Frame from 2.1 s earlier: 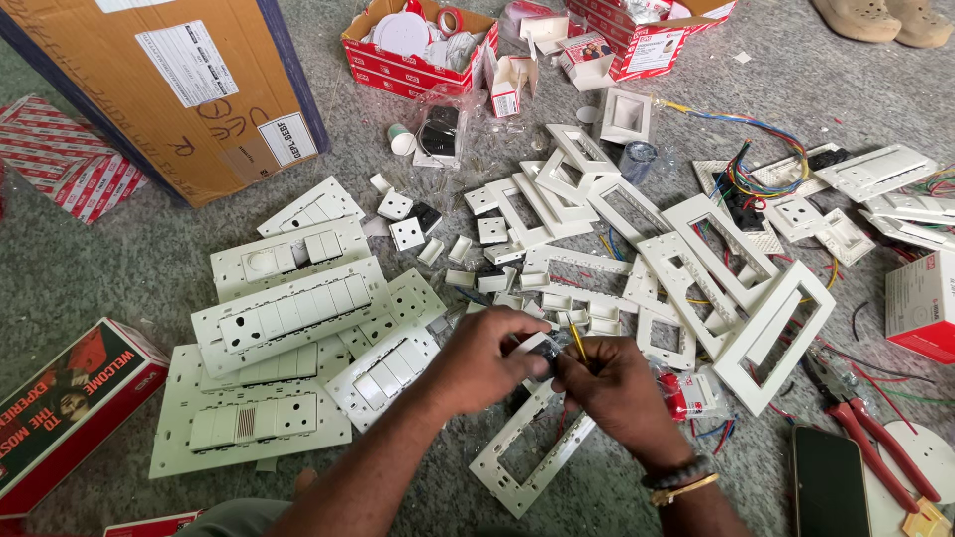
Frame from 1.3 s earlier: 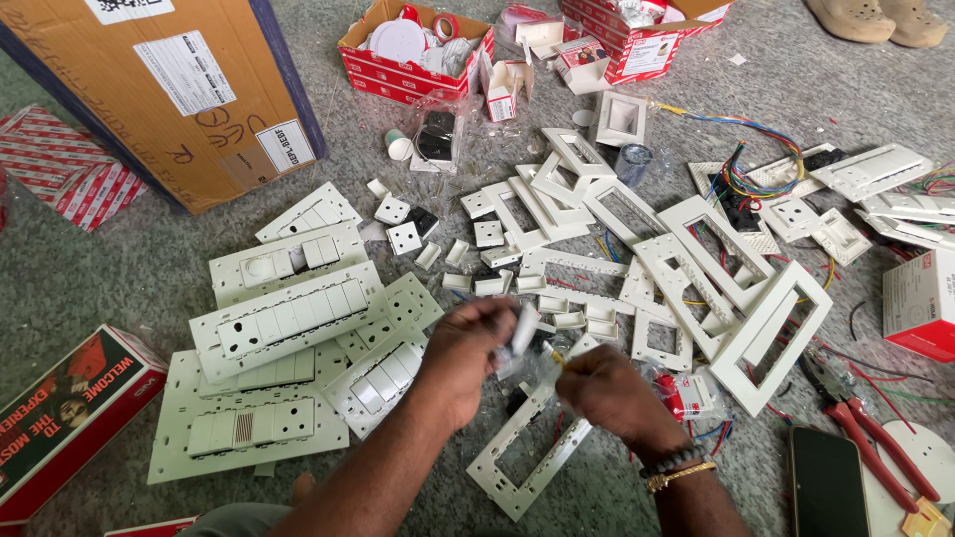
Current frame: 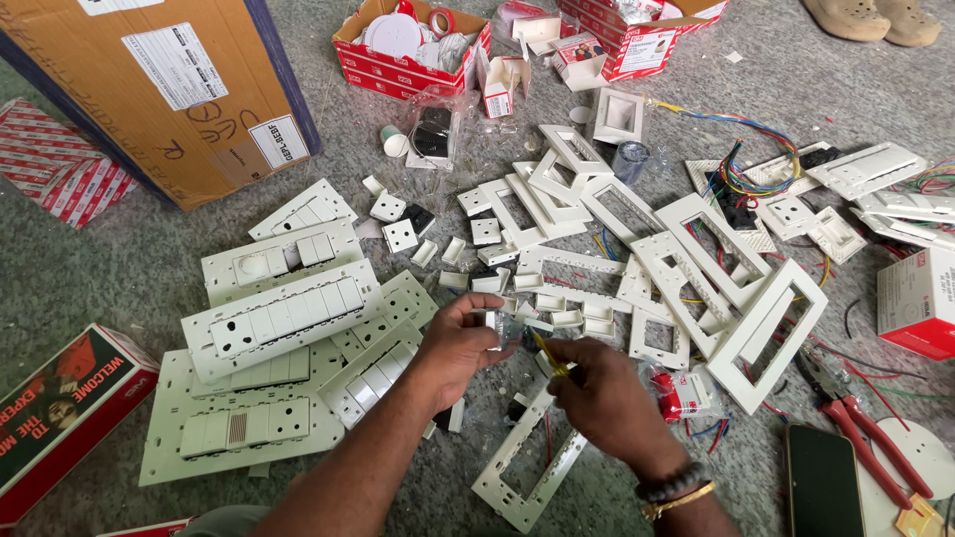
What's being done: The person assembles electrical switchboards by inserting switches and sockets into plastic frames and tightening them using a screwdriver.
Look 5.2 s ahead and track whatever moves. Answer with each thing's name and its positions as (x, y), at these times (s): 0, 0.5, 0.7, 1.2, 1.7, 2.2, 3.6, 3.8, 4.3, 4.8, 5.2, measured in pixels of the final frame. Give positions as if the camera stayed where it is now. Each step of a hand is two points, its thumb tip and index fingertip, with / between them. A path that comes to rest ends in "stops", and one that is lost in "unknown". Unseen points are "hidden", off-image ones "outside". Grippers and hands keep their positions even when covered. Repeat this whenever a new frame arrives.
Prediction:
yellow screwdriver: (554, 362) (547, 365) (558, 368) (573, 356) (588, 344) (578, 346) (639, 342) (627, 336) (560, 362) (533, 380) (535, 370)
white and black switch module: (495, 328) (502, 323) (513, 340) (554, 355) (541, 350) (529, 347) hidden hidden hidden hidden hidden
white and black switch module: hidden hidden hidden hidden hidden hidden hidden hidden (456, 331) (471, 327) (496, 355)
left hand: (503, 339)/(505, 304) (512, 327)/(507, 302) (529, 338)/(513, 321) (557, 363)/(573, 331) (535, 337)/(546, 329) (558, 369)/(543, 353) (532, 340)/(539, 324) (506, 347)/(515, 315) (470, 343)/(457, 311) (482, 342)/(475, 307) (515, 371)/(499, 350)
right hand: (553, 382)/(542, 341) (548, 373)/(541, 355) (543, 365)/(532, 359) (578, 347)/(562, 351) (557, 363)/(550, 344) (563, 361)/(566, 386) (613, 343)/(601, 347) (620, 362)/(600, 337) (561, 386)/(551, 338) (529, 390)/(525, 371) (532, 380)/(522, 366)

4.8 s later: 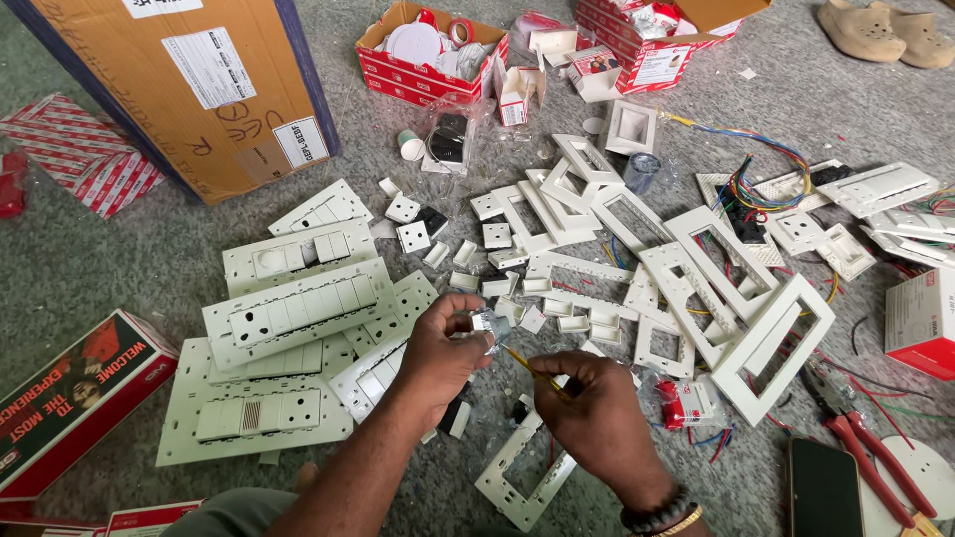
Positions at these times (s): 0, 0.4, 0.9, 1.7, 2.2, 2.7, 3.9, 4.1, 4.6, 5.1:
yellow screwdriver: (540, 376) (542, 366) (541, 367) (632, 326) (580, 344) (606, 336) (663, 345) (699, 351) (670, 384) (637, 419)
white and black switch module: (480, 324) (504, 352) (495, 322) (530, 334) (536, 354) (552, 356) (553, 364) stops
white and black switch module: hidden hidden hidden hidden hidden hidden (475, 332) (500, 343) stops
left hand: (492, 338)/(485, 305) (523, 368)/(507, 347) (502, 326)/(494, 307) (535, 351)/(537, 320) (538, 372)/(544, 338) (533, 348)/(557, 326) (489, 343)/(476, 327) (501, 393)/(482, 386) (493, 357)/(489, 323) (526, 455)/(521, 418)
right hand: (537, 385)/(533, 367) (539, 376)/(529, 362) (542, 377)/(535, 366) (599, 346)/(610, 337) (559, 356)/(559, 365) (572, 356)/(582, 351) (646, 359)/(642, 345) (693, 369)/(694, 376) (569, 377)/(594, 326) (715, 346)/(787, 306)

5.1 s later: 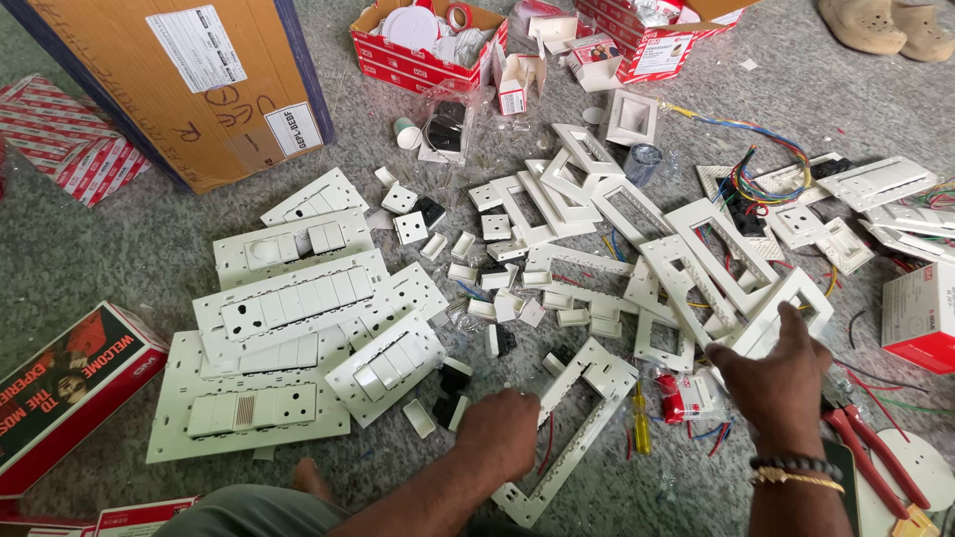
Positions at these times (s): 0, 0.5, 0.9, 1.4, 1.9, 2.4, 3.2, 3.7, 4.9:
long white switchboard mounting frame: (567, 428) (557, 437) (550, 389) (446, 314) (427, 334) (422, 339) (480, 369) (496, 398) (493, 379)
white and black switch module: hidden hidden hidden (500, 383) (505, 392) (599, 434) stops
white and black switch module: (546, 372) (546, 372) (546, 372) (546, 372) (546, 372) (546, 372) (563, 339) (540, 339) (541, 337)
left hand: (526, 455)/(521, 417) (534, 437)/(503, 414) (526, 403)/(519, 380) (462, 274)/(452, 274) (447, 281)/(440, 299) (446, 283)/(442, 304) (488, 315)/(490, 334) (514, 337)/(517, 348) (550, 338)/(519, 332)
right hand: (717, 345)/(791, 306) (613, 413)/(626, 397) (726, 347)/(762, 320) (511, 409)/(503, 352) (527, 409)/(506, 370) (489, 438)/(475, 420) (577, 346)/(564, 315) (540, 354)/(557, 328) (555, 349)/(551, 338)

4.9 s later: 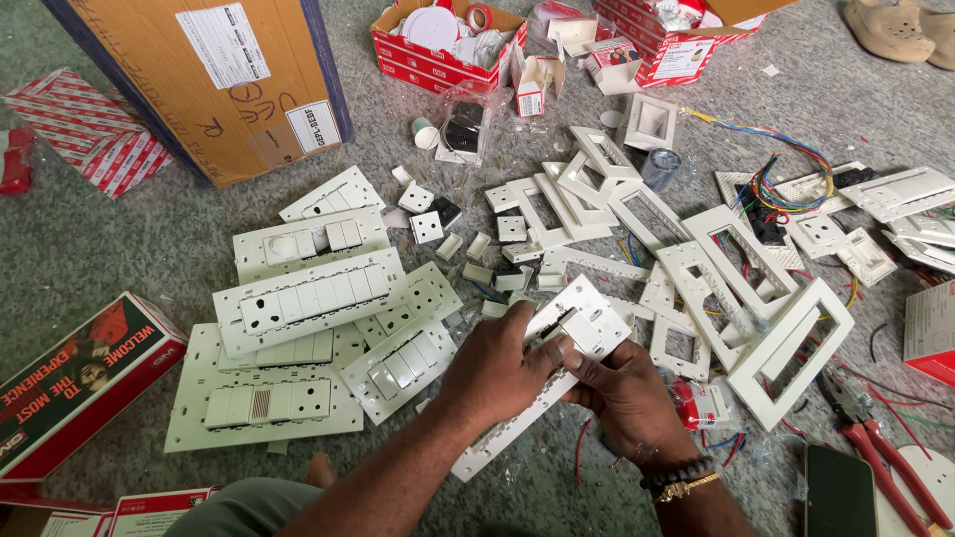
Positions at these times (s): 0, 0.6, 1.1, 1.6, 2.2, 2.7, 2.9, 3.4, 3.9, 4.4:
long white switchboard mounting frame: (530, 376) (520, 376) (526, 364) (563, 341) (551, 384) (552, 388) (551, 390) (526, 410) (528, 412) (547, 390)
white and black switch module: (570, 337) (568, 338) (572, 341) (580, 335) (562, 342) (564, 355) (564, 355) (550, 352) (552, 355) (569, 351)
left hand: (569, 340)/(537, 334) (556, 334)/(538, 330) (589, 362)/(540, 318) (569, 370)/(548, 333) (584, 355)/(558, 304) (602, 382)/(574, 316) (599, 378)/(566, 321) (541, 314)/(546, 334) (538, 316)/(546, 336) (603, 375)/(565, 315)
right hand: (572, 352)/(567, 341) (566, 358)/(574, 369) (572, 357)/(567, 361) (584, 365)/(610, 335) (582, 357)/(581, 356) (577, 365)/(586, 360) (580, 367)/(583, 357) (592, 360)/(582, 364) (584, 358)/(577, 364) (580, 363)/(577, 351)

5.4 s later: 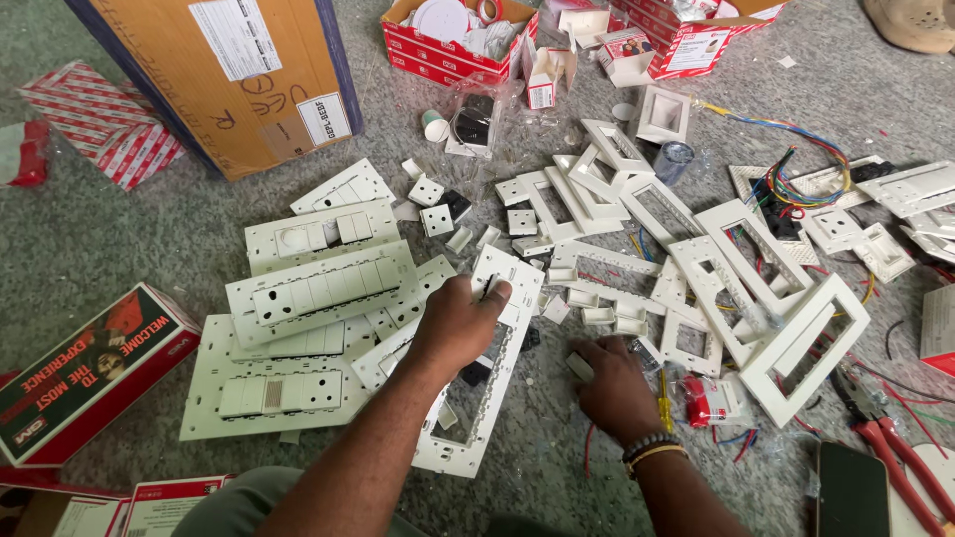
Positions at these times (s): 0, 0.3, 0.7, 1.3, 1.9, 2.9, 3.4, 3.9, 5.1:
long white switchboard mounting frame: (477, 362) (466, 358) (450, 340) (486, 363) (541, 397) (550, 386) (555, 382) (564, 370) (487, 326)
white and black switch module: (500, 309) (491, 305) hidden hidden (572, 327) (582, 324) (596, 331) (600, 320) (514, 277)
white and black switch module: (530, 339) (530, 339) (516, 346) (608, 376) (579, 354) (575, 344) (588, 346) (589, 337) (503, 296)
white and black switch module: (476, 370) (476, 370) (476, 370) hidden hidden hidden hidden hidden (511, 394)
left hand: (504, 289)/(486, 304) (488, 281)/(474, 300) (465, 290)/(467, 287) (503, 302)/(503, 305) (536, 330)/(549, 334) (571, 340)/(559, 342) (572, 342)/(551, 354) (608, 367)/(566, 334) (478, 277)/(488, 290)
right hand: (577, 389)/(574, 343) (581, 378)/(588, 353) (515, 363)/(525, 319) (605, 400)/(603, 342) (581, 376)/(591, 344) (600, 343)/(602, 331) (583, 360)/(583, 377) (591, 353)/(583, 357) (532, 420)/(498, 381)

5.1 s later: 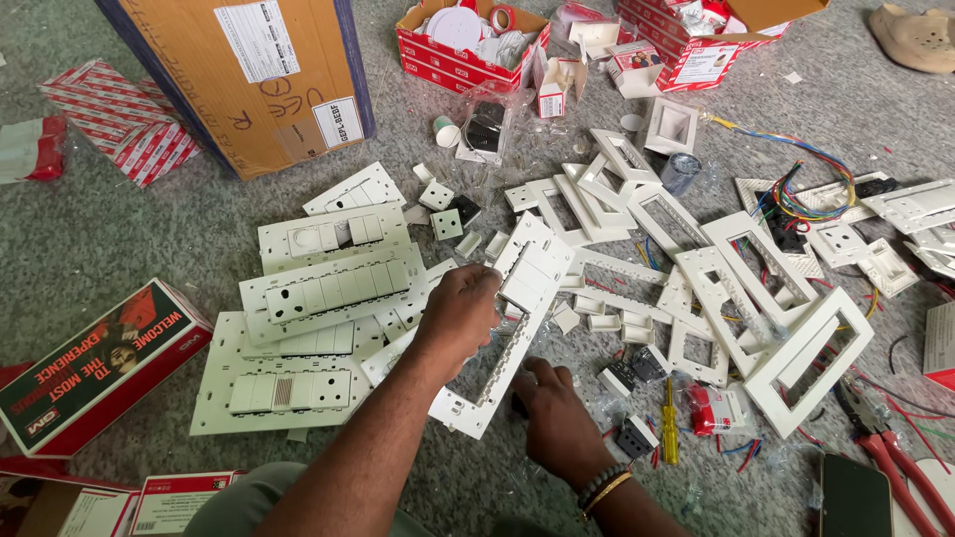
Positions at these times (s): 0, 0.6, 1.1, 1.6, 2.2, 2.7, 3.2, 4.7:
long white switchboard mounting frame: (501, 325) (520, 343) (548, 370) (553, 361) (567, 355) (578, 347) (568, 335) (562, 317)
white and black switch module: (530, 277) (550, 287) (581, 314) (583, 306) (604, 313) (616, 313) stops
white and black switch module: (521, 295) (542, 305) (573, 327) (576, 322) (593, 326) (604, 330) (592, 327) (586, 310)
white and black switch module: (522, 394) (612, 326) (569, 346) (568, 339) (582, 341) (592, 344) (574, 338) (562, 310)
left hand: (494, 277)/(503, 290) (506, 295)/(515, 298) (536, 323)/(547, 329) (567, 319)/(554, 332) (579, 338)/(559, 335) (609, 363)/(569, 320) (554, 341)/(547, 330) (570, 374)/(550, 286)
right hand: (543, 420)/(510, 380) (617, 331)/(612, 320) (562, 366)/(578, 334) (590, 340)/(586, 332) (584, 362)/(581, 368) (593, 355)/(593, 358) (618, 359)/(693, 294) (643, 343)/(667, 349)

